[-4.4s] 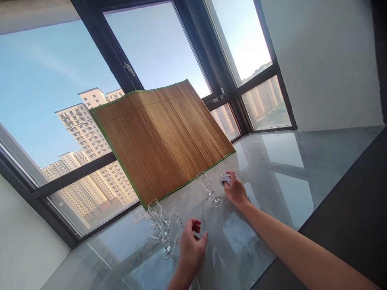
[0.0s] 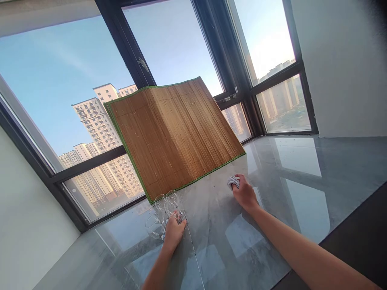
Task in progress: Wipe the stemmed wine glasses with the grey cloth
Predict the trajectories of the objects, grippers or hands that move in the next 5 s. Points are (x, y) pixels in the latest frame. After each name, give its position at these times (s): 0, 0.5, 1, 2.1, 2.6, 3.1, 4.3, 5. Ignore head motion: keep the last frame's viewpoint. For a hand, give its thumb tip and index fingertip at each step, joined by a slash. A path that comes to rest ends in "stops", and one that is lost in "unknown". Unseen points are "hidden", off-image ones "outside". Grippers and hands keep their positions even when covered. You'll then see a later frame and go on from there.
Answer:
grey cloth: (233, 182) (234, 182) (233, 182) (231, 182) (212, 203) (219, 188) (210, 202) (215, 196)
stemmed wine glass: hidden hidden (169, 229) (201, 221) (202, 198) (207, 201) (201, 196) (209, 192)
left hand: (184, 221)/(181, 211) (183, 223)/(175, 214) (185, 233)/(179, 225) (200, 228)/(198, 221) (201, 205)/(195, 195) (205, 211)/(202, 197) (203, 205)/(200, 199) (205, 210)/(201, 203)
right hand: (235, 183)/(235, 177) (234, 183)/(235, 177) (235, 183)/(235, 177) (233, 184)/(233, 172) (214, 203)/(207, 186) (223, 192)/(222, 174) (210, 206)/(210, 187) (215, 203)/(213, 188)

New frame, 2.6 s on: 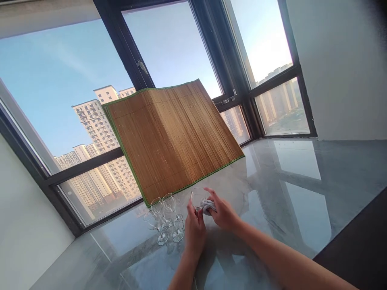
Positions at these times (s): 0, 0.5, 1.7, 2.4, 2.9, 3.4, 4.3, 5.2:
grey cloth: (209, 207) (216, 191) (207, 206) (212, 200) (218, 198) (220, 202) (218, 203) (212, 199)
stemmed wine glass: (198, 202) (204, 205) (198, 199) (207, 195) (214, 190) (215, 189) (214, 186) (214, 185)
stemmed wine glass: (172, 223) (172, 223) (172, 223) (172, 223) (172, 223) (171, 219) hidden (198, 208)
left hand: (198, 209)/(192, 199) (202, 215)/(199, 200) (200, 209)/(197, 203) (201, 215)/(198, 206) (181, 220)/(170, 222) (180, 218)/(168, 224) unknown
right hand: (211, 207)/(204, 189) (220, 196)/(219, 176) (207, 210)/(208, 191) (212, 207)/(210, 191) (221, 199)/(220, 185) (224, 201)/(224, 197) (221, 205)/(217, 199) (218, 205)/(210, 186)

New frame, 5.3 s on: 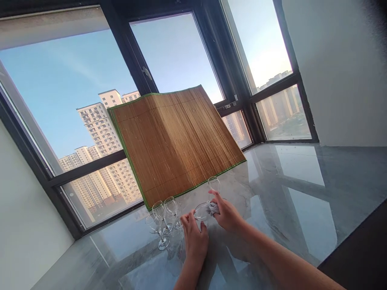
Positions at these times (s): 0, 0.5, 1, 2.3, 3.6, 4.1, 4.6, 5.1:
grey cloth: (212, 208) (206, 217) (207, 221) (210, 226) (207, 225) (215, 216) (207, 218) (202, 221)
stemmed wine glass: (200, 213) (199, 216) (199, 219) (193, 212) (210, 207) (220, 198) (224, 198) (224, 198)
stemmed wine glass: (157, 230) (157, 230) (157, 230) (157, 230) (152, 227) (157, 228) (161, 228) (189, 216)
left hand: (199, 223)/(196, 211) (197, 227)/(195, 213) (197, 231)/(198, 217) (202, 223)/(200, 225) (163, 224)/(149, 229) unknown
right hand: (217, 213)/(209, 194) (212, 213)/(204, 198) (210, 225)/(201, 202) (212, 235)/(198, 202) (210, 227)/(210, 227) (218, 214)/(218, 216) (211, 221)/(201, 199) (208, 226)/(197, 200)

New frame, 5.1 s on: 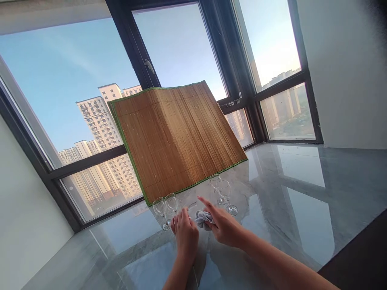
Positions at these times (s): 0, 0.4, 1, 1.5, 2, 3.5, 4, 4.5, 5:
grey cloth: (204, 218) (207, 208) (205, 214) (204, 218) (208, 206) (199, 227) (199, 223) (203, 213) (198, 212)
stemmed wine glass: (190, 213) (200, 213) (200, 214) (199, 216) (188, 207) (200, 199) (198, 200) (203, 194) (202, 193)
left hand: (186, 219)/(188, 209) (193, 221)/(200, 211) (193, 219)/(195, 204) (191, 220)/(195, 207) (190, 213)/(188, 206) (173, 219)/(178, 217) unknown
right hand: (209, 223)/(199, 197) (218, 215)/(203, 198) (209, 209)/(201, 198) (205, 219)/(199, 198) (210, 209)/(210, 183) (205, 230)/(193, 215) (206, 224)/(197, 217) (209, 217)/(201, 206) (204, 216)/(195, 200)

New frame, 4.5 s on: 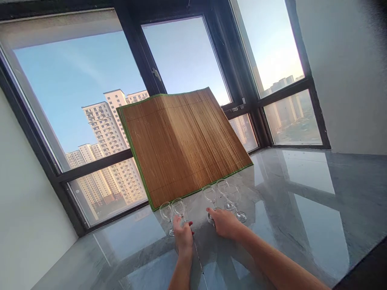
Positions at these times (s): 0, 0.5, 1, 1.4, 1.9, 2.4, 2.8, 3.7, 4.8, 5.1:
grey cloth: (211, 219) (206, 218) (204, 209) (208, 217) (211, 219) (246, 179) (251, 182) (250, 184) (252, 185) (255, 182)
stemmed wine glass: (181, 212) (188, 213) (197, 216) (198, 217) (199, 217) (200, 215) (210, 220) (215, 216) (218, 208) (218, 208)
stemmed wine glass: (168, 217) (168, 217) (168, 217) (168, 217) (168, 217) (168, 217) (168, 217) (168, 217) (169, 220) (178, 212)
left hand: (186, 222)/(178, 213) (186, 221)/(187, 215) (192, 224)/(196, 212) (191, 227)/(194, 214) (193, 221)/(197, 215) (210, 219)/(205, 214) (219, 224)/(214, 217) (224, 238)/(228, 235) (177, 218)/(174, 217) (184, 213)/(181, 212)
right hand: (218, 223)/(208, 211) (212, 222)/(202, 206) (211, 214)/(202, 202) (211, 220)/(203, 204) (209, 214)/(204, 199) (247, 182)/(252, 172) (252, 183)/(255, 175) (251, 186)/(253, 178) (253, 187)/(256, 179) (256, 184)/(261, 177)

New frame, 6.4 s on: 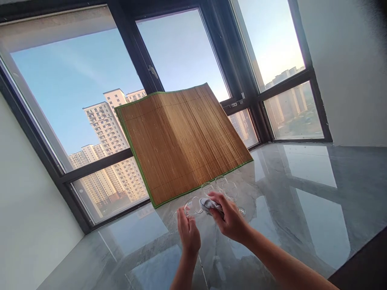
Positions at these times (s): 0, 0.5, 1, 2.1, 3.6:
grey cloth: (210, 206) (210, 216) (208, 209) (250, 181) (247, 184)
stemmed wine glass: (193, 208) (196, 214) (191, 209) (199, 214) (184, 214)
left hand: (189, 218)/(191, 211) (193, 220)/(194, 210) (203, 213)/(199, 211) (207, 221)/(203, 216) (188, 224)/(188, 226)
right hand: (213, 208)/(208, 195) (208, 217)/(203, 202) (209, 210)/(205, 198) (250, 182)/(252, 175) (248, 186)/(249, 178)

